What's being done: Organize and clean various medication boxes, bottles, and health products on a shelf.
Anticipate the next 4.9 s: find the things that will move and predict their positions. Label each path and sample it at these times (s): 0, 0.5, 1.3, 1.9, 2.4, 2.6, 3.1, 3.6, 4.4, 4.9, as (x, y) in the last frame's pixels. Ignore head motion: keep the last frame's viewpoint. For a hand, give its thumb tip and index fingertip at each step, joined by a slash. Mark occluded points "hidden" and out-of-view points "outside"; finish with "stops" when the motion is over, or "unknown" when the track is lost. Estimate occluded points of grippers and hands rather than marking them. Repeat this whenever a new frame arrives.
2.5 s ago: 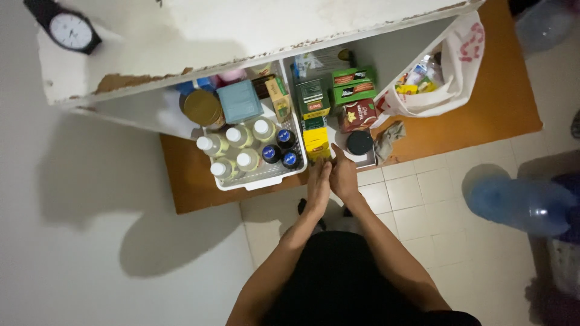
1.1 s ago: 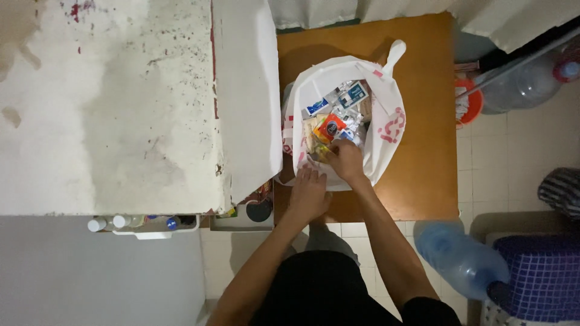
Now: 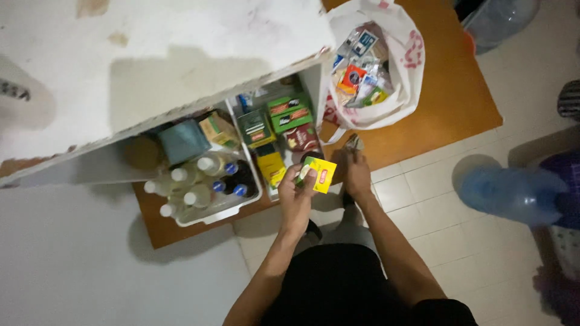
grey cleaning cloth: (353, 145) (299, 190) (319, 199) (324, 198) (318, 191) (305, 208) (294, 218) (326, 202) (347, 170) (352, 153)
yellow-green tea sachet: (316, 174) (288, 196) (297, 200) (306, 188) (302, 206) (301, 191) (299, 185) (308, 208) (287, 193) (294, 199)
left hand: (313, 171)/(313, 168) (279, 199)/(291, 186) (292, 203)/(293, 190) (295, 205)/(306, 190) (291, 204)/(303, 196) (292, 207)/(300, 192) (280, 205)/(296, 192) (305, 207)/(307, 200) (276, 197)/(275, 194) (282, 206)/(284, 199)
right hand: (348, 170)/(346, 154) (298, 223)/(294, 204) (321, 207)/(316, 192) (315, 222)/(306, 217) (325, 203)/(318, 195) (317, 217)/(310, 204) (298, 235)/(291, 209) (319, 213)/(316, 193) (355, 178)/(350, 163) (348, 166)/(346, 163)

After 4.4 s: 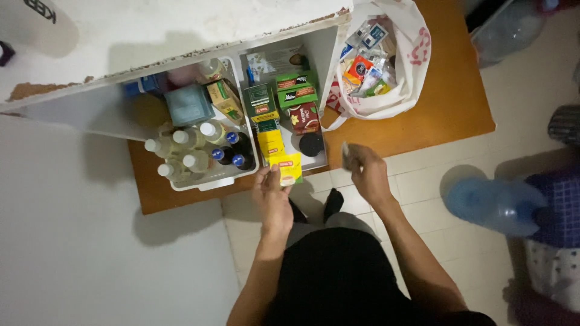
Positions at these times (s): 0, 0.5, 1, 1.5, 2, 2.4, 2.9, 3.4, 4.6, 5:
grey cleaning cloth: (347, 156) (355, 144) stops
yellow-green tea sachet: (286, 168) (292, 177) (288, 164) (275, 157) (275, 157) (285, 157) stops
yellow-green tea sachet: hidden hidden hidden hidden hidden hidden (392, 91) (383, 97) (382, 87) (329, 125)
left hand: (275, 170)/(274, 168) (279, 182)/(281, 176) (275, 183)/(272, 174) (277, 168)/(277, 162) (285, 174)/(282, 162) (335, 157)/(336, 143) (389, 125)/(385, 93) (388, 126)/(380, 113) (377, 103)/(370, 99) (330, 132)/(326, 134)
right hand: (355, 162)/(352, 146) (349, 150)/(347, 147) (299, 171)/(299, 167) (281, 160)/(284, 152) (287, 167)/(292, 152) (375, 136)/(377, 128) (406, 88)/(396, 81) (395, 96)/(388, 75) (398, 91)/(394, 98) (350, 149)/(351, 129)

